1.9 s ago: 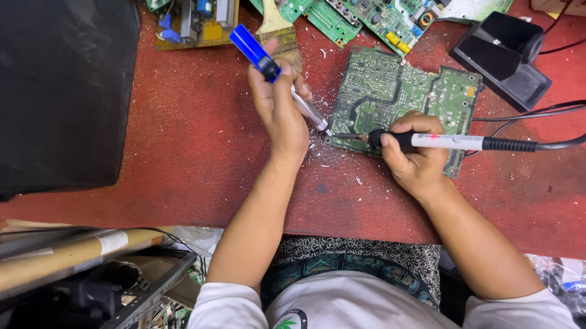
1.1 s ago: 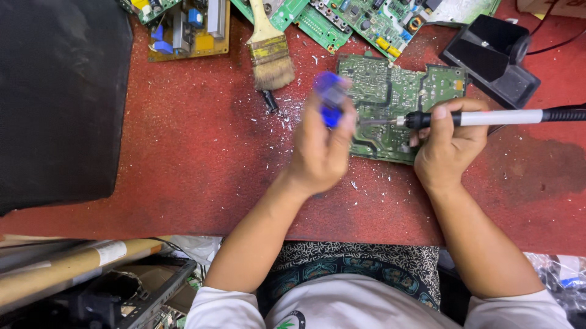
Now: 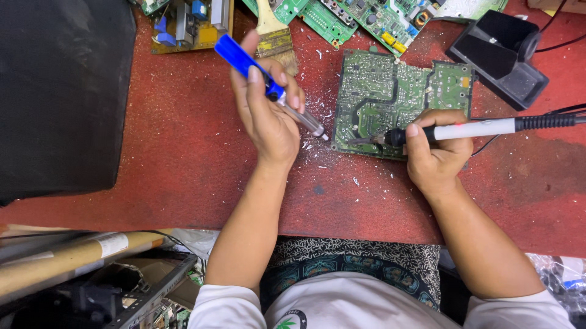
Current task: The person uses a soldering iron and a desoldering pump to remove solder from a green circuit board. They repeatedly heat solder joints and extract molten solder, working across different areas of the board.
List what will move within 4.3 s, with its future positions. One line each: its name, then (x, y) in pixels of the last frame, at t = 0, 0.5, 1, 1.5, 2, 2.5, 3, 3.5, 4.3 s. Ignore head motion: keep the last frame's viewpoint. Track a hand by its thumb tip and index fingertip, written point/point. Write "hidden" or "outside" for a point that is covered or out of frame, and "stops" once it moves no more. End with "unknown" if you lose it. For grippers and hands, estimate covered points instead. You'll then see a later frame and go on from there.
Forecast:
blue desoldering pump: (274, 90) (286, 91) (285, 84) (284, 84) (271, 83) (253, 81) (270, 82) (271, 83) (276, 79)
soldering iron: (456, 131) (464, 130) (511, 106) (529, 80) (511, 82) (506, 105) (447, 137) (447, 129) (472, 124)
green circuit board with notched edge: (403, 107) (403, 107) (403, 107) (405, 108) (394, 99) stops
left hand: (255, 71)/(252, 38) (282, 75)/(279, 46) (287, 70)/(280, 45) (278, 69)/(276, 49) (260, 68)/(258, 48) (238, 67)/(229, 45) (263, 69)/(258, 44) (265, 71)/(259, 46) (282, 72)/(256, 42)
right hand: (412, 123)/(423, 125) (423, 122)/(431, 124) (470, 88)/(482, 94) (495, 66)/(497, 72) (485, 67)/(487, 72) (474, 90)/(477, 92) (405, 129)/(418, 124) (407, 120)/(419, 113) (430, 109)/(448, 101)

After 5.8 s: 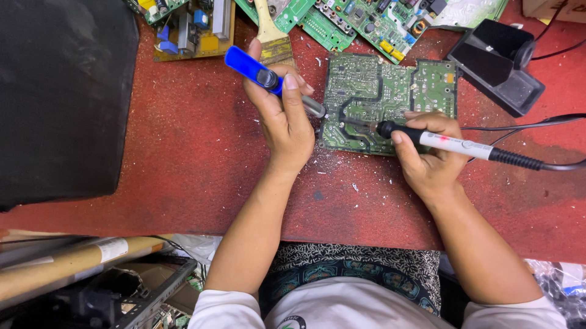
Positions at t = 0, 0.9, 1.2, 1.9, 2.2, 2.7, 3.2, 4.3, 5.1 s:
soldering iron: (440, 142) (434, 150) (434, 150) (441, 153) (437, 152) (431, 152) (425, 154) (417, 166) (414, 169)
left hand: (286, 79)/(256, 47) (286, 79)/(258, 46) (286, 79)/(258, 47) (287, 80)/(259, 46) (286, 80)/(259, 45) (287, 80)/(259, 47) (285, 79)/(255, 48) (289, 75)/(279, 50) (291, 76)/(283, 52)
right hand: (399, 133)/(418, 126) (393, 140)/(409, 135) (393, 139)/(408, 136) (398, 143)/(412, 139) (395, 142)/(409, 139) (390, 144)/(403, 140) (381, 146)/(397, 142) (369, 158)/(387, 150) (365, 157)/(383, 150)

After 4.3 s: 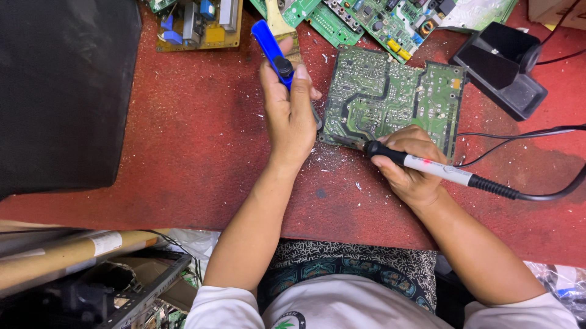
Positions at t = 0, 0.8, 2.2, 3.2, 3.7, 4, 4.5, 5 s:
soldering iron: (424, 165) (421, 168) (431, 156) (445, 152) (440, 150) (438, 145) (451, 139) (443, 135)
left hand: (299, 70)/(290, 44) (301, 71)/(293, 45) (303, 72)/(294, 45) (302, 72)/(293, 46) (302, 72)/(293, 46) (301, 71)/(293, 46) (289, 67)/(273, 42) (298, 77)/(280, 48)
right hand: (375, 157)/(393, 149) (371, 155)/(390, 149) (383, 145)/(398, 142) (401, 141)/(412, 138) (398, 139)/(408, 138) (397, 137)/(407, 135) (405, 132)/(419, 124) (399, 125)/(418, 119)

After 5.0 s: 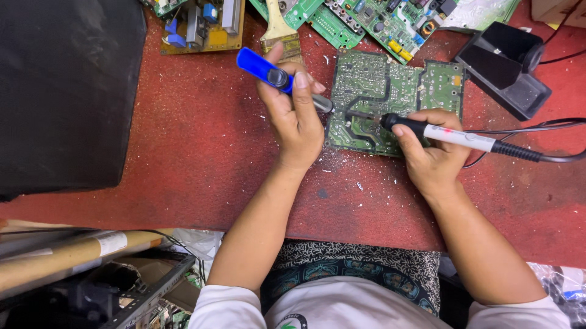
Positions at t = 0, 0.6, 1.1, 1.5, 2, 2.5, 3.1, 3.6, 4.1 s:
soldering iron: (444, 134) (433, 137) (430, 136) (432, 137) (431, 137) (425, 139) (424, 139) (427, 137) (429, 137)
right hand: (400, 125)/(419, 118) (390, 129)/(408, 120) (387, 129)/(403, 121) (389, 129)/(403, 122) (387, 129)/(402, 122) (383, 128)/(396, 122) (382, 128)/(394, 123) (384, 128)/(399, 121) (385, 128)/(400, 122)

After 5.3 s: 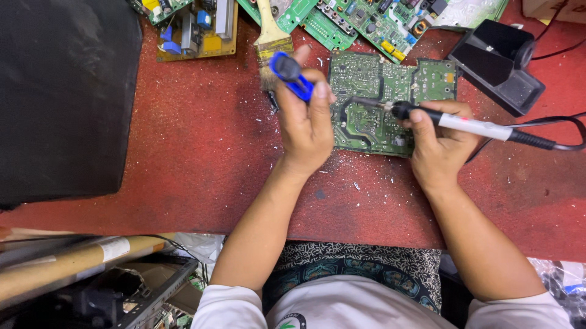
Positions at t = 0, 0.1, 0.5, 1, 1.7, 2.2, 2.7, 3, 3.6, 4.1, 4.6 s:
blue desoldering pump: (302, 89) (288, 83) (271, 50) (269, 60) (274, 52) (285, 54) (288, 51) (288, 51) (283, 49) stops
soldering iron: (458, 123) (474, 118) (506, 70) (495, 80) (439, 116) (430, 123) (426, 123) (426, 123) (421, 121) (416, 119) (414, 120)
left hand: (317, 87)/(308, 58) (304, 81)/(290, 51) (235, 22)/(288, 42) (247, 35)/(228, 8) (263, 35)/(256, 10) (282, 38)/(281, 10) (285, 37)/(289, 11) (287, 38)/(289, 12) (281, 36)/(285, 11) stops
right hand: (415, 109)/(427, 106) (432, 103)/(444, 103) (468, 57)/(468, 60) (457, 65)/(461, 67) (401, 110)/(408, 104) (391, 116)/(402, 109) (387, 117)/(396, 111) (386, 117)/(396, 112) (381, 116)/(392, 110) (374, 113)/(386, 110) (373, 115)/(384, 111)

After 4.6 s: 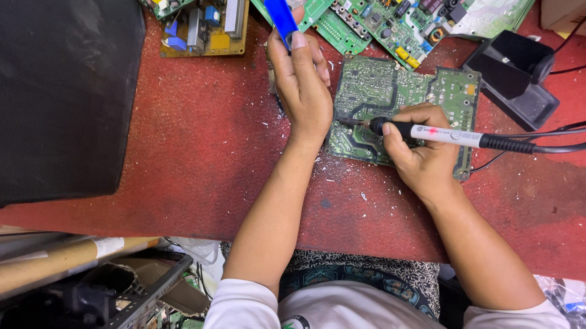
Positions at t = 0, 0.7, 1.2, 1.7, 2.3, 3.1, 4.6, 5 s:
blue desoldering pump: (298, 52) (289, 54) (291, 54) (298, 53) (396, 66) (287, 46) (302, 57) (300, 58)
soldering iron: (431, 133) (435, 135) (437, 135) (441, 131) (528, 108) (455, 124) (451, 127) (449, 128)
left hand: (296, 40)/(301, 14) (282, 38)/(288, 19) (285, 38)/(289, 17) (294, 39)/(301, 17) (401, 82)/(395, 49) (291, 33)/(267, 2) (291, 40)/(288, 11) (290, 39)/(289, 12)
right hand: (388, 125)/(400, 122) (391, 127)/(402, 121) (393, 126)/(404, 121) (398, 123)/(407, 118) (489, 88)/(495, 93) (410, 117)/(417, 115) stops

